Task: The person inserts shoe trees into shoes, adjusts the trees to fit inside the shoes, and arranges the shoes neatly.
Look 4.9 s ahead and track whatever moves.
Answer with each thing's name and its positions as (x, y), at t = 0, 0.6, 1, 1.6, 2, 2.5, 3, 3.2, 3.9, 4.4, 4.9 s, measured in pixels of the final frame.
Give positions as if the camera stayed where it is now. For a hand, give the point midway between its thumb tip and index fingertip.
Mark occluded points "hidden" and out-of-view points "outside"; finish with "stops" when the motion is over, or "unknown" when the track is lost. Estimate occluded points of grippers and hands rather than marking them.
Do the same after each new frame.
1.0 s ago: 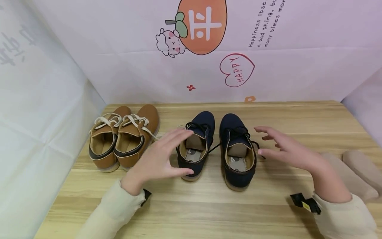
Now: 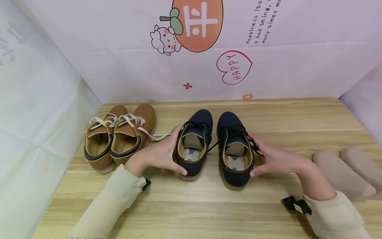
navy lace-up shoe: (194, 143) (198, 146) (201, 148) (207, 145) (209, 143) (215, 141) (221, 137) (224, 136) (234, 133) (240, 129) (247, 127)
navy lace-up shoe: (235, 150) (229, 150) (230, 150) (236, 147) (239, 145) (244, 143) (250, 140) (253, 139) (263, 135) (270, 131) (275, 128)
left hand: (190, 146) (193, 146) (196, 147) (202, 145) (206, 141) (212, 138) (218, 134) (221, 133) (233, 130) (240, 127) (246, 125)
right hand: (252, 151) (246, 151) (246, 151) (252, 149) (255, 145) (261, 142) (267, 139) (270, 138) (279, 134) (288, 130) (292, 128)

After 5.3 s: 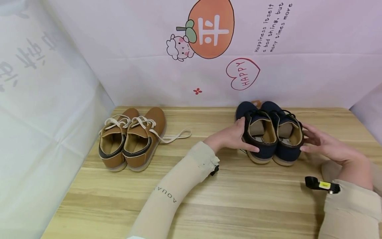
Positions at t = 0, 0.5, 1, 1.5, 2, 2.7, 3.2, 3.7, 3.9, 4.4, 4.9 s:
left hand: (255, 131) (256, 131) (251, 132) (236, 138) (208, 131) (156, 127) (124, 127) (117, 134) (114, 135) (114, 139) (115, 138)
right hand: (303, 134) (303, 132) (303, 128) (296, 120) (276, 116) (234, 114) (207, 119) (179, 127) (170, 130) (156, 134) (150, 137)

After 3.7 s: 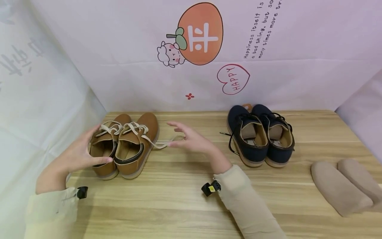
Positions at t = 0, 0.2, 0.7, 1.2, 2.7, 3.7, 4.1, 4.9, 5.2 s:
brown shoe with white laces: (107, 147) (107, 147) (107, 147) (107, 146) (115, 147) (131, 147) (139, 148) (153, 149) (158, 149)
brown shoe with white laces: (135, 145) (135, 145) (135, 145) (134, 145) (142, 146) (157, 146) (165, 147) (180, 148) (185, 148)
left hand: (108, 140) (105, 141) (105, 146) (106, 145) (117, 144) (130, 144) (139, 146) (152, 147) (158, 147)
right hand: (170, 132) (162, 135) (148, 139) (142, 143) (150, 145) (165, 146) (173, 146) (190, 147) (195, 147)

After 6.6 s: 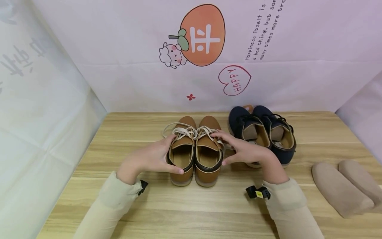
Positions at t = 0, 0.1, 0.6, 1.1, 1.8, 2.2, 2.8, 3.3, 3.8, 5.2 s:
right hand: (219, 148) (220, 148) (226, 147) (226, 147) (226, 146) (230, 141) (238, 137) (253, 132) (265, 132) (328, 139)

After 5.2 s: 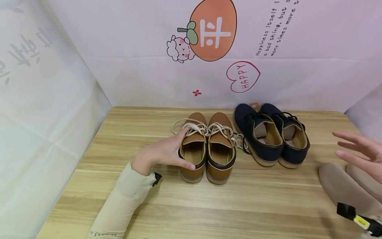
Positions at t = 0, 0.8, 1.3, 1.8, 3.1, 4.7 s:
beige foam shoe tree: (345, 190) (345, 190) (345, 190) (337, 191) (329, 185) (333, 166)

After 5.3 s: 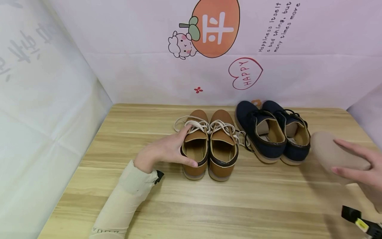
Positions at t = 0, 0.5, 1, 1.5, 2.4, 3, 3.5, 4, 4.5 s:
brown shoe with white laces: (195, 144) (195, 144) (195, 144) (195, 144) (195, 144) (195, 144) (195, 144) (193, 135) (192, 133)
beige foam shoe tree: (338, 157) (327, 153) (309, 151) (282, 152) (244, 156) (224, 160) (209, 161) (207, 159) (203, 155)
right hand: (338, 149) (327, 147) (308, 146) (283, 149) (245, 156) (225, 158) (211, 159) (208, 154) (205, 149)

